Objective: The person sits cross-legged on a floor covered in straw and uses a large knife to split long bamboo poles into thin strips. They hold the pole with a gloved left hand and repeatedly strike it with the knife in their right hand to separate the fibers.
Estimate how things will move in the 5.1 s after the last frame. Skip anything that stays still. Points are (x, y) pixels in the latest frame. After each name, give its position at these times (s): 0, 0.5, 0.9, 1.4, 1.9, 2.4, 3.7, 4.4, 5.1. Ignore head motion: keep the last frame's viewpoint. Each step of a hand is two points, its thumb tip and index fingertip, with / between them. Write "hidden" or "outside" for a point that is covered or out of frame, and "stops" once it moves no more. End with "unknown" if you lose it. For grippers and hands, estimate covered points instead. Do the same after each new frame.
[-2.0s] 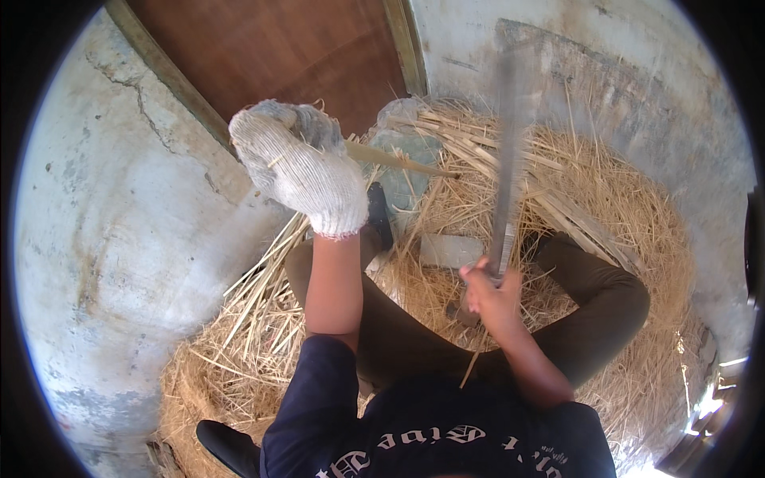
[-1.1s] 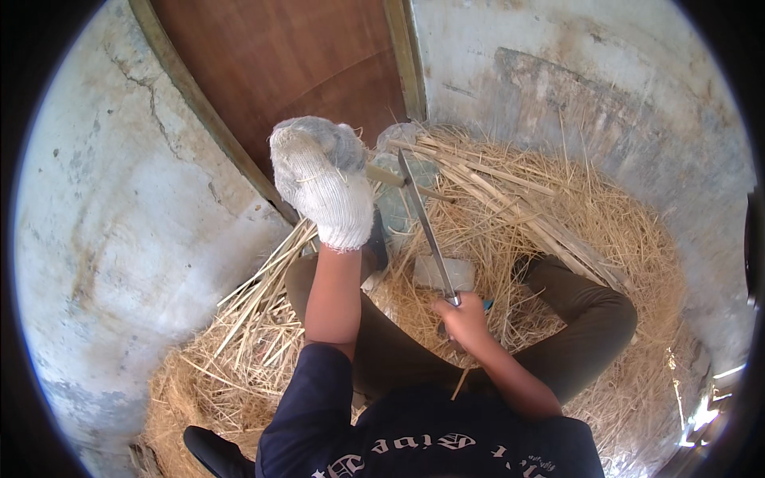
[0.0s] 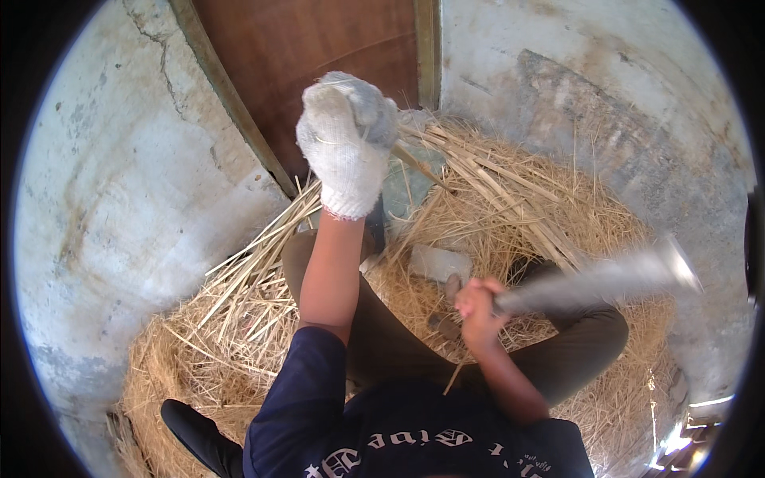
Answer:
large steel knife: (580, 287) (569, 215) (459, 229) (438, 222) (437, 221) (566, 206) (479, 264) (442, 215) (530, 204)
long bamboo strip: (406, 158) (408, 164) (406, 163) (404, 161) (401, 161) (400, 169) (385, 153) (380, 162) (358, 163)
left hand: (301, 94)/(351, 123) (311, 98)/(362, 111) (380, 114)/(379, 97) (323, 85)/(339, 88) (310, 105)/(325, 97) (358, 129)/(327, 84) (251, 101)/(321, 138) (291, 93)/(314, 143) (283, 83)/(308, 133)
right hand: (463, 279)/(465, 287) (492, 278)/(497, 287) (455, 290)/(464, 300) (438, 296)/(443, 307) (445, 289)/(451, 303) (474, 292)/(489, 307) (441, 285)/(446, 299) (442, 289)/(448, 301) (462, 282)/(465, 297)

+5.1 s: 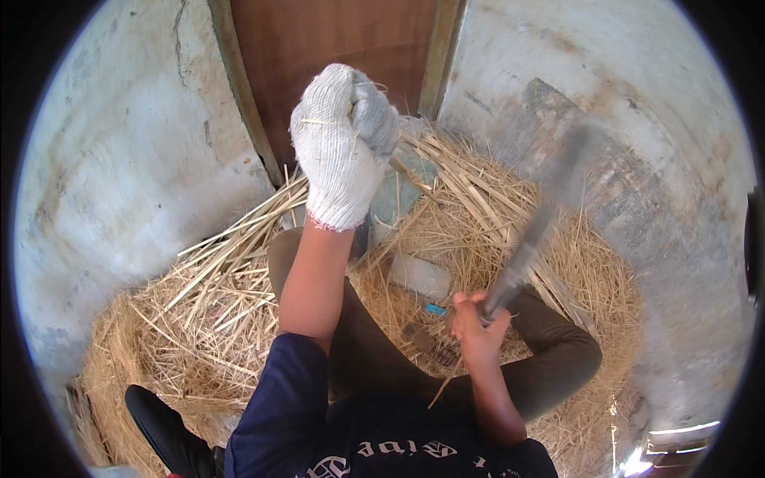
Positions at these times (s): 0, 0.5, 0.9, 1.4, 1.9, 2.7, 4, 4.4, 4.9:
large steel knife: (534, 233) (507, 230) (431, 240) (425, 237) (459, 234) (584, 313) (438, 223) (440, 225) (429, 233)
long bamboo strip: (402, 168) (388, 169) (374, 166) (387, 163) (392, 169) (399, 170) (394, 169) (406, 175) (415, 176)
left hand: (339, 63)/(353, 125) (318, 66)/(334, 123) (292, 66)/(310, 115) (326, 67)/(341, 116) (327, 64)/(346, 109) (298, 63)/(349, 100) (299, 67)/(336, 100) (311, 71)/(351, 113) (320, 79)/(356, 119)
right hand: (458, 299)/(460, 315) (447, 302)/(449, 316) (435, 302)/(440, 314) (429, 305)/(433, 317) (438, 290)/(444, 301) (447, 296)/(447, 313) (422, 292)/(427, 307) (428, 297)/(433, 308) (421, 307)/(430, 321)

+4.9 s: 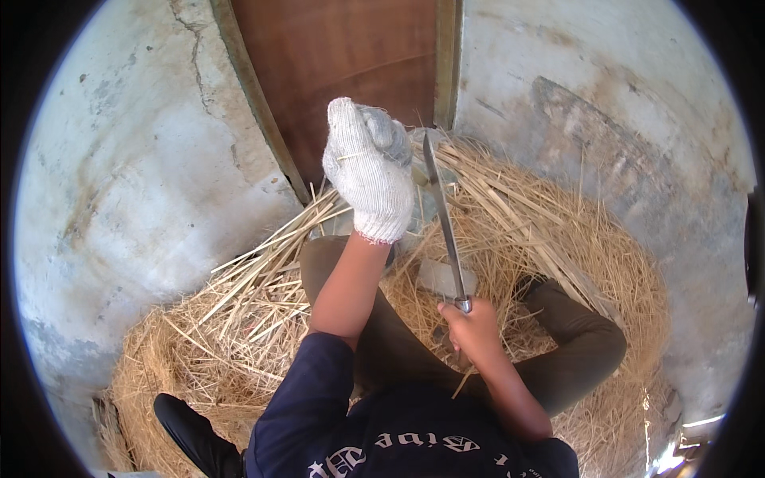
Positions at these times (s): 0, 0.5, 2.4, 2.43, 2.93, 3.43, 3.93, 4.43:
large steel knife: (447, 233) (486, 255) (591, 233) (547, 233) (475, 222) (465, 231) (591, 262) (467, 229)
long bamboo strip: (420, 177) (423, 181) hidden hidden (455, 187) (418, 122) (407, 113) (406, 113)
left hand: (332, 103)/(365, 134) (337, 96)/(371, 133) (354, 97)/(399, 104) (351, 102)/(399, 106) (447, 122)/(455, 117) (445, 117)/(451, 127) (436, 106)/(442, 117) (438, 108)/(445, 119)
right hand: (444, 303)/(453, 316) (475, 305)/(479, 319) (478, 274)/(485, 291) (470, 276)/(475, 291) (456, 283)/(466, 293) (457, 286)/(463, 292) (480, 261)/(483, 272) (455, 285)/(467, 294)

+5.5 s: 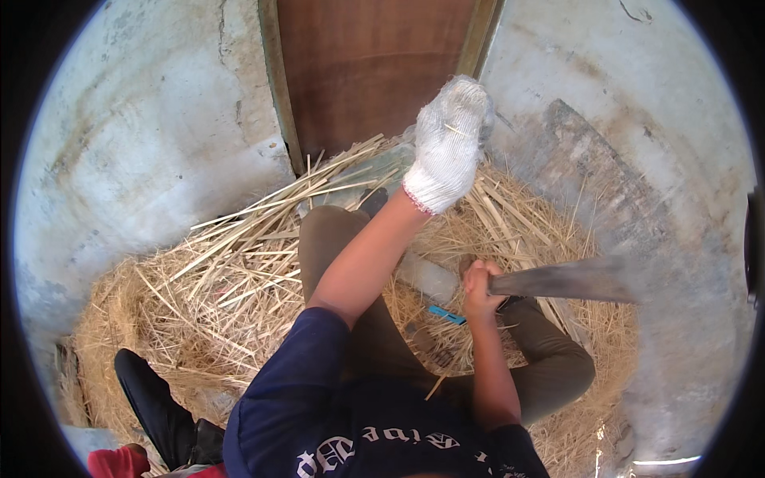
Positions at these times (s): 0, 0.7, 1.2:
large steel knife: (556, 281) (463, 271) (454, 230)
left hand: (483, 95)/(485, 108) (501, 122)/(508, 127) (453, 85)/(473, 123)
right hand: (466, 261)/(468, 277) (444, 278)/(447, 286) (432, 277)/(439, 284)

